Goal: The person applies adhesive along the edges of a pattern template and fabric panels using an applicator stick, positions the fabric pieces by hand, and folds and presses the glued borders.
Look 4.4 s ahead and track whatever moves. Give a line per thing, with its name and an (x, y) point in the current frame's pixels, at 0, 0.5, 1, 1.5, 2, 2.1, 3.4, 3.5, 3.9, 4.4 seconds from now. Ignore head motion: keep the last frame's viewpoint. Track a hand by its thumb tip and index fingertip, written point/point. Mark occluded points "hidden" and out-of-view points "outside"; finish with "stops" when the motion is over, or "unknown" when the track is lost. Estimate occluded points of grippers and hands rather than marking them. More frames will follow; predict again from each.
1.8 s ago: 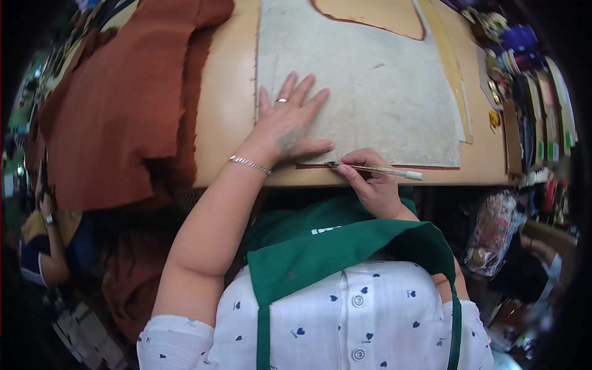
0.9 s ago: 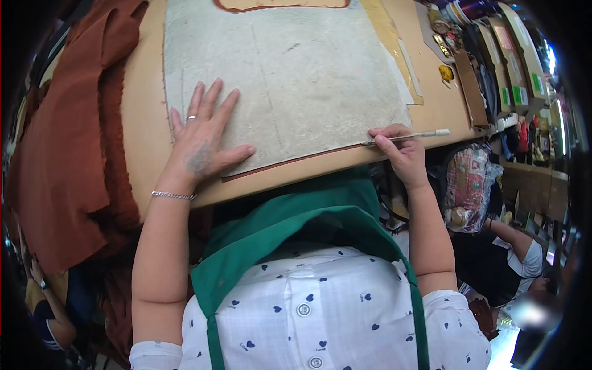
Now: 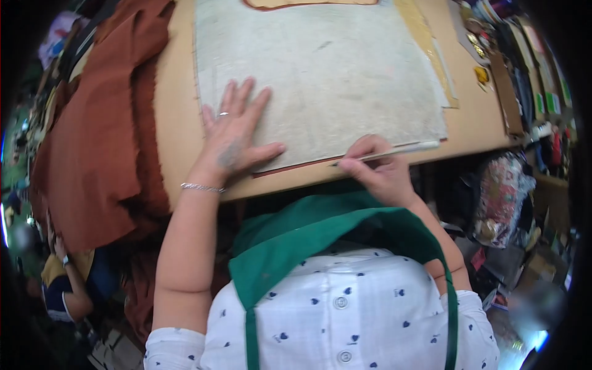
white-capped pen-like applicator stick: (388, 154) (296, 159) (414, 141) (491, 122) (457, 95) (458, 95) (483, 107) (458, 116) (313, 151) (340, 154)
gray U-necked pattern template with yellow tape: (319, 69) (319, 69) (319, 69) (319, 69) (325, 79) (327, 79) (321, 73) stops
right hand: (344, 164)/(354, 162) (252, 177)/(274, 170) (373, 144)/(383, 148) (480, 129)/(474, 130) (452, 114)/(448, 118) (453, 115)/(451, 121) (471, 112)/(459, 113) (436, 126)/(424, 128) (279, 169)/(282, 162) (307, 162)/(309, 160)

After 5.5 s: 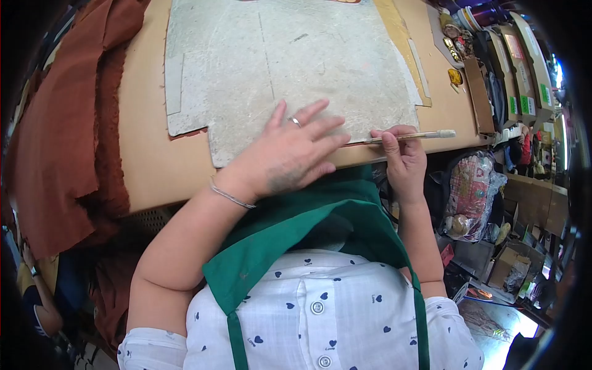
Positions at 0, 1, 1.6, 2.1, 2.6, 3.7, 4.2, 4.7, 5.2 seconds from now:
white-capped pen-like applicator stick: (409, 137) (466, 123) outside outside outside outside outside outside outside
left hand: (325, 168)/(344, 138) (312, 96)/(315, 77) outside outside stops
right hand: (383, 135)/(385, 135) (456, 116)/(450, 117) outside outside outside outside outside outside outside

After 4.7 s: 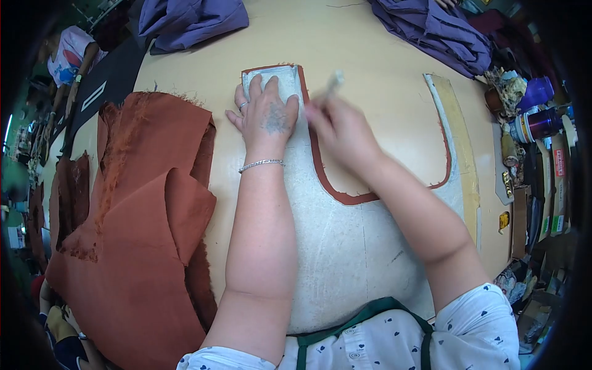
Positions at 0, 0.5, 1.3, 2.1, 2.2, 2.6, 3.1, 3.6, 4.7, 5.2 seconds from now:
white-capped pen-like applicator stick: (326, 94) (379, 188) (432, 193) (378, 180) (373, 183) (468, 173) (474, 126) stops
left hand: (292, 102)/(273, 81) (294, 99)/(269, 81) (291, 99)/(272, 81) (293, 98)/(273, 81) (292, 99)/(272, 81) (292, 98)/(273, 80) (290, 97)/(273, 80) (325, 102)/(324, 91) unknown
right hand: (308, 110)/(316, 110) (353, 200)/(358, 196) (409, 198)/(407, 195) (350, 191)/(352, 189) (347, 193)/(350, 191) (450, 178)/(447, 182) (464, 130)/(461, 132) (471, 140)/(472, 141) (467, 141)/(470, 141) (465, 141)/(472, 141)

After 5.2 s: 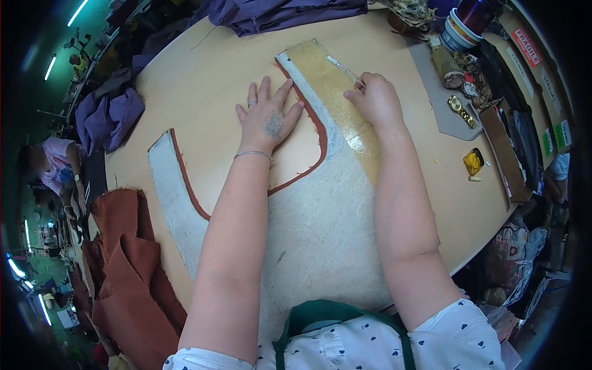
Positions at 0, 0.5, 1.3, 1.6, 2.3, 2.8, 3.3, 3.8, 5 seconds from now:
white-capped pen-like applicator stick: (348, 73) (350, 75) (354, 72) (354, 71) (354, 69) (347, 74) (367, 62) (314, 72) (295, 43)
left hand: (301, 106)/(287, 82) (377, 173)/(378, 159) (319, 130)/(303, 104) (315, 126)/(303, 105) (310, 122)/(303, 106) (361, 158)/(355, 133) (385, 188)/(378, 152) stops
right hand: (350, 95)/(362, 88) (355, 93)/(361, 89) (358, 95)/(360, 88) (358, 94)/(360, 89) (355, 92)/(360, 85) (355, 92)/(356, 81) (349, 71)/(344, 78) (309, 98)/(311, 93) (284, 64)/(289, 61)

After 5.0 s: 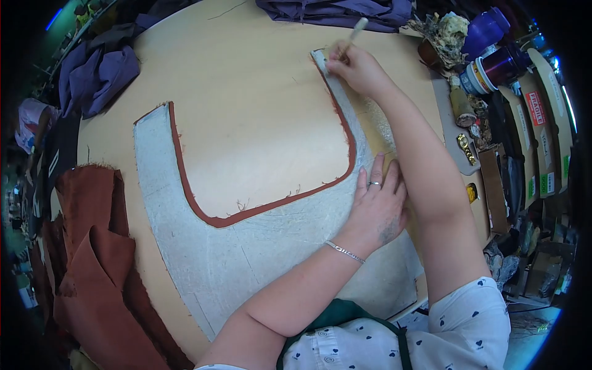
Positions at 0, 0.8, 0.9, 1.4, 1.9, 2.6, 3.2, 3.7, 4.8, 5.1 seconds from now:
white-capped pen-like applicator stick: (346, 46) (367, 194) (347, 190) (183, 187) (342, 51) (423, 131) (465, 203) (451, 172) (453, 195) (460, 215)
left hand: (404, 209)/(403, 172) (411, 204)/(412, 174) (408, 205)/(408, 173) (403, 203)/(399, 175) (404, 203)/(403, 171) (370, 115)/(360, 87) (396, 147)/(386, 113) (425, 219)/(415, 163) (422, 230)/(414, 163) (421, 229)/(416, 165)
right hand: (328, 64)/(333, 61) (339, 197)/(345, 186) (322, 200)/(331, 190) (188, 219)/(191, 210) (319, 44)/(320, 50) (409, 115)/(405, 123) (450, 191)/(448, 195) (438, 174)/(440, 177) (441, 205)/(445, 203) (448, 229)/(450, 228)

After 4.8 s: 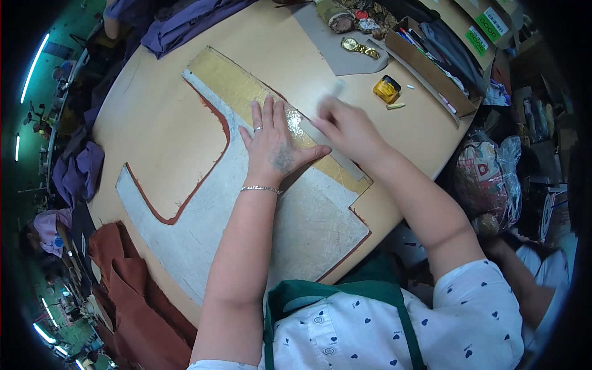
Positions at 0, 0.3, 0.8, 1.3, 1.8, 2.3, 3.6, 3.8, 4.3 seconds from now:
white-capped pen-like applicator stick: (327, 104) (350, 119) (248, 49) (234, 41) (424, 169) (332, 140) hidden hidden hidden
gray U-necked pattern template with yellow tape: (278, 217) (278, 217) (278, 217) (278, 217) (278, 217) (249, 201) (529, 75) (543, 93) (360, 106)
rust-brown U-necked fabric panel: hidden hidden hidden hidden hidden hidden (260, 233) (262, 231) (148, 344)
left hand: (326, 155)/(275, 101) (326, 155)/(279, 102) (320, 151)/(272, 100) (319, 149)/(271, 101) (290, 169)/(260, 139) (189, 289)/(177, 289) (199, 287)/(181, 292) (200, 287)/(186, 294) outside/(112, 367)
right hand: (315, 121)/(325, 117) (339, 141)/(346, 137) (242, 65)/(250, 60) (231, 60)/(238, 53) (400, 194)/(406, 191) (346, 160)/(351, 153) unknown

